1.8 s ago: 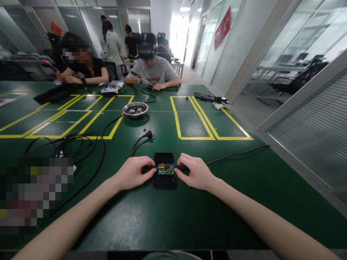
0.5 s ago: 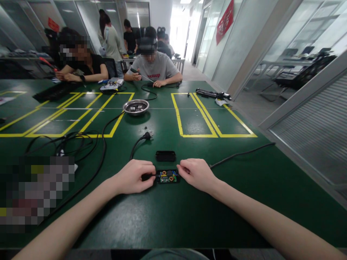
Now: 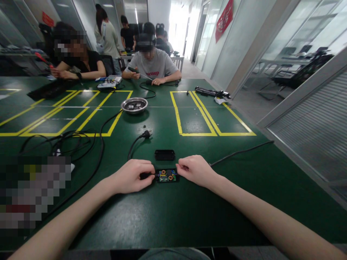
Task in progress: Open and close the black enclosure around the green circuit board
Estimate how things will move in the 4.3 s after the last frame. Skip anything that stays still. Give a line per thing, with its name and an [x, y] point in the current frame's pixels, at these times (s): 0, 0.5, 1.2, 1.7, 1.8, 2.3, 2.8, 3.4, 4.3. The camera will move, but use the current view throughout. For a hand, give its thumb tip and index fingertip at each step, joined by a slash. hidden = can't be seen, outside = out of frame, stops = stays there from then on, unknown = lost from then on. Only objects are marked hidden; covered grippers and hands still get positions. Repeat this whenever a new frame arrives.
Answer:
black enclosure lid: [165, 155] [165, 155] [165, 158] [167, 161] [167, 161] [167, 169] [168, 173] [168, 175] [169, 176]
left hand: [152, 176]/[151, 181] [153, 176]/[149, 180] [157, 160]/[154, 161] [156, 165]/[154, 166] [156, 165]/[154, 166] [151, 167]/[155, 170] [158, 181]/[159, 172] [164, 182]/[165, 174] [170, 183]/[165, 174]
right hand: [177, 166]/[186, 174] [177, 165]/[183, 171] [175, 159]/[173, 156] [176, 164]/[174, 160] [176, 164]/[174, 160] [178, 175]/[177, 169] [177, 183]/[167, 172] [172, 184]/[169, 175] [170, 182]/[171, 176]

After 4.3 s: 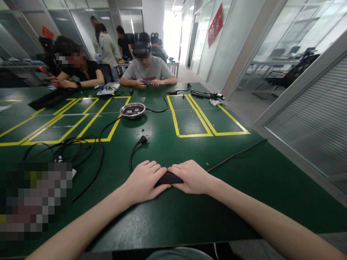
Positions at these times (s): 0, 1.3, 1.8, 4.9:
black enclosure base: [169, 182] [165, 176] [166, 177] [236, 135]
black enclosure lid: [169, 178] [165, 171] [166, 171] [238, 129]
left hand: [170, 184]/[164, 176] [166, 177]/[165, 170] [165, 178]/[162, 174] [162, 180]/[167, 174]
right hand: [170, 183]/[171, 178] [167, 183]/[160, 165] [167, 180]/[165, 171] [239, 125]/[238, 122]

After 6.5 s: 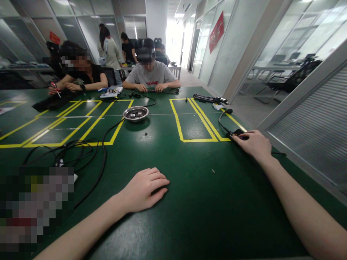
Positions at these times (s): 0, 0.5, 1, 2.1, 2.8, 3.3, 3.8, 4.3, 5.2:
green circuit board with attached power cord: hidden [242, 132] hidden [181, 184] [175, 180] [174, 178] [174, 177] [175, 176] [173, 173]
black enclosure base: [236, 136] [233, 138] hidden [185, 200] stops
black enclosure lid: [240, 132] hidden hidden [178, 175] [174, 165] stops
left hand: [166, 189]/[170, 186] [167, 189]/[170, 187] [167, 189]/[170, 186] [170, 198]/[170, 179] [170, 189]/[175, 168] [170, 188]/[170, 180] [171, 185]/[164, 180] [168, 177]/[168, 177] [165, 174]/[166, 171]
right hand: [231, 137]/[237, 139] [238, 135]/[243, 132] unknown

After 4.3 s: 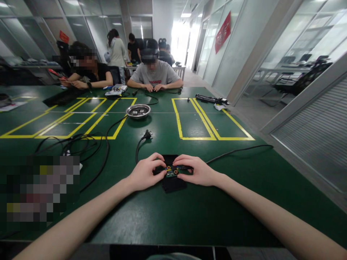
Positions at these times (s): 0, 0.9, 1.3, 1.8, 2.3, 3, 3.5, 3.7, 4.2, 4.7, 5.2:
green circuit board with attached power cord: [172, 171] [171, 168] [172, 168] [170, 166] [170, 166] [169, 165] [169, 164] [170, 165] [173, 173] [172, 179] [171, 171]
black enclosure base: [175, 185] [175, 185] [174, 182] [173, 181] [173, 181] [173, 181] [173, 181] [173, 181] [173, 181] [173, 181] [171, 172]
left hand: [165, 172]/[165, 171] [163, 168]/[164, 167] [163, 167]/[164, 166] [163, 168]/[164, 166] [163, 168]/[164, 166] [161, 165]/[159, 168] [153, 158]/[141, 167] [153, 159]/[140, 167] [155, 166]/[140, 172] [155, 178]/[141, 180] [156, 171]/[159, 171]
right hand: [178, 176]/[172, 169] [177, 177]/[172, 165] [173, 179]/[172, 165] [174, 165]/[171, 161] [174, 167]/[170, 154] [183, 158]/[190, 166] [188, 153]/[196, 165] [188, 153]/[199, 165] [188, 162]/[205, 166] [189, 172]/[204, 174] [184, 168]/[181, 169]

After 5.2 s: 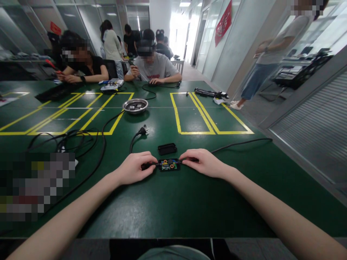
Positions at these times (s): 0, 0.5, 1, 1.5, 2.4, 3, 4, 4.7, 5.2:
black enclosure lid: [167, 149] [167, 149] [167, 149] [168, 153] [168, 156] [170, 164] [170, 165] stops
left hand: [154, 166]/[157, 166] [158, 164]/[157, 168] [160, 161]/[155, 166] [159, 156]/[159, 156] [160, 159]/[158, 158] [161, 174]/[163, 165] [164, 172]/[167, 164] [169, 172]/[166, 164] [173, 176]/[168, 162]
right hand: [182, 162]/[179, 164] [179, 162]/[180, 167] [176, 160]/[182, 165] [176, 152]/[177, 152] [176, 156]/[175, 154] [179, 170]/[181, 167] [177, 169]/[171, 164] [171, 170]/[166, 163] [174, 170]/[166, 164]

